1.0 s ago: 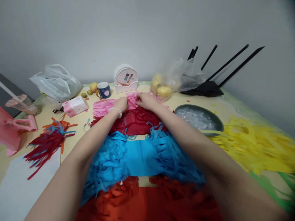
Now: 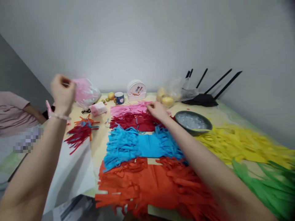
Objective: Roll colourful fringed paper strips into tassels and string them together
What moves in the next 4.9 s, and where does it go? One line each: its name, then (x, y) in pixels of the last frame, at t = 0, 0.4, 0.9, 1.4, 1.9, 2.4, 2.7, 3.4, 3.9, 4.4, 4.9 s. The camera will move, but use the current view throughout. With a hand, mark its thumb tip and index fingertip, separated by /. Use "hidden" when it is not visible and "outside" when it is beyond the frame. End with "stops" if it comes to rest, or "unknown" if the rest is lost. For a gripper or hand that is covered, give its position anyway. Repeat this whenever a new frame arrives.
pink fringed paper sheet: (81, 90) (120, 178) outside outside outside outside outside outside outside outside outside
left hand: (75, 82)/(73, 87) (109, 182)/(108, 189) outside outside outside (152, 215)/(162, 216) (142, 213)/(152, 201) outside outside outside outside
right hand: (145, 107)/(143, 108) (118, 181)/(111, 163) outside outside outside outside outside outside outside outside outside

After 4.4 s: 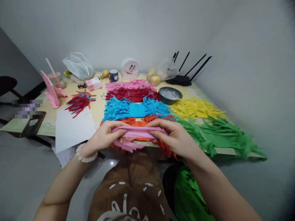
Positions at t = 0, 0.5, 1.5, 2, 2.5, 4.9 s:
left hand: (130, 132)/(132, 133) (126, 134)/(124, 139) (125, 133)/(127, 136) (128, 135)/(128, 136) (128, 136)/(133, 133) unknown
right hand: (149, 131)/(145, 132) (146, 133)/(148, 137) (147, 134)/(142, 135) (143, 135)/(143, 136) (144, 137)/(140, 136) (160, 90)/(163, 92)

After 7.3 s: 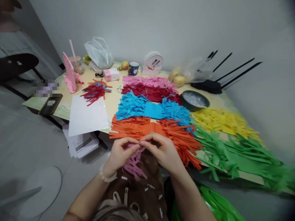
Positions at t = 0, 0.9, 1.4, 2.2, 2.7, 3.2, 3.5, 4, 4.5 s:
pink fringed paper sheet: (134, 160) (77, 93) (94, 92) stops
yellow fringed paper sheet: hidden hidden hidden (243, 115) (247, 119) (240, 110) (232, 99) (199, 48) (155, 123)
left hand: (139, 145)/(139, 145) (99, 87)/(99, 89) (149, 83)/(145, 85) (231, 123)/(224, 118) (239, 124)/(232, 119) (250, 102)/(253, 101) (225, 85)/(226, 85) (189, 48)/(191, 45) (141, 126)/(145, 126)
right hand: (139, 142)/(140, 144) (147, 154)/(144, 151) (275, 152)/(260, 150) (242, 128)/(244, 127) (250, 124)/(246, 125) (224, 117)/(226, 115) (231, 111)/(233, 110) (257, 110)/(251, 112) (161, 123)/(153, 120)

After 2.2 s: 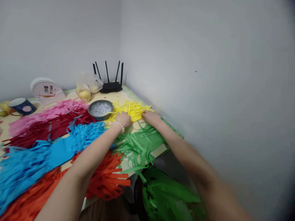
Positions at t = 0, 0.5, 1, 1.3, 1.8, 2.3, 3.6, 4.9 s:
yellow fringed paper sheet: (134, 112) (138, 114) (129, 111) (115, 110) (14, 103) outside outside outside
left hand: (132, 122)/(128, 120) (137, 119)/(133, 116) (127, 105)/(128, 104) (104, 102)/(103, 103) outside outside outside outside
right hand: (141, 120)/(142, 117) (142, 115)/(142, 116) (129, 119)/(129, 115) (129, 111)/(131, 109) (128, 113)/(128, 115) outside outside outside

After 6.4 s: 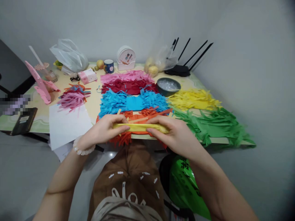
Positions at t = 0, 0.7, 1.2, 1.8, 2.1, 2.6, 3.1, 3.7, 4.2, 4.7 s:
yellow fringed paper sheet: (138, 126) (135, 124) (138, 127) (138, 125) (139, 127) (139, 133) (143, 133) (141, 122) (135, 119) (136, 129)
left hand: (132, 127)/(126, 131) (123, 123)/(121, 124) (129, 127)/(128, 130) (131, 124)/(131, 125) (129, 127)/(132, 128) (131, 133)/(136, 131) (135, 133)/(142, 134) (137, 122)/(143, 119) (113, 126)/(120, 129) (133, 120)/(132, 121)
right hand: (148, 128)/(145, 126) (150, 127)/(146, 128) (147, 128)/(143, 122) (149, 127)/(146, 126) (152, 130)/(147, 129) (154, 140)/(146, 144) (147, 136)/(140, 136) (141, 121)/(139, 120) (170, 71)/(168, 76) (166, 78)/(166, 78)

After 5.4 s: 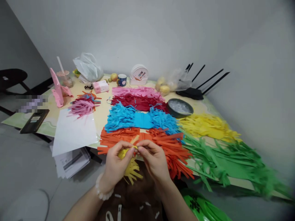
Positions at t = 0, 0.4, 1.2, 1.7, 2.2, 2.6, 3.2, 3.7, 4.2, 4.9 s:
yellow fringed paper sheet: (130, 161) (129, 163) (129, 167) (132, 166) (133, 168) (101, 161) (83, 109) hidden hidden hidden
left hand: (134, 147)/(133, 150) (133, 151)/(134, 153) (135, 153)/(136, 154) (136, 151)/(133, 151) (140, 154)/(140, 154) (93, 139)/(92, 143) (99, 106)/(98, 106) (198, 143)/(196, 145) (239, 169)/(234, 161) (242, 161)/(238, 160)
right hand: (137, 147)/(137, 147) (137, 149)/(136, 149) (138, 148)/(138, 150) (137, 152)/(136, 151) (142, 147)/(142, 152) (146, 150)/(143, 146) (199, 169)/(193, 165) (255, 175)/(243, 165) (249, 167)/(245, 168) (257, 168)/(254, 164)

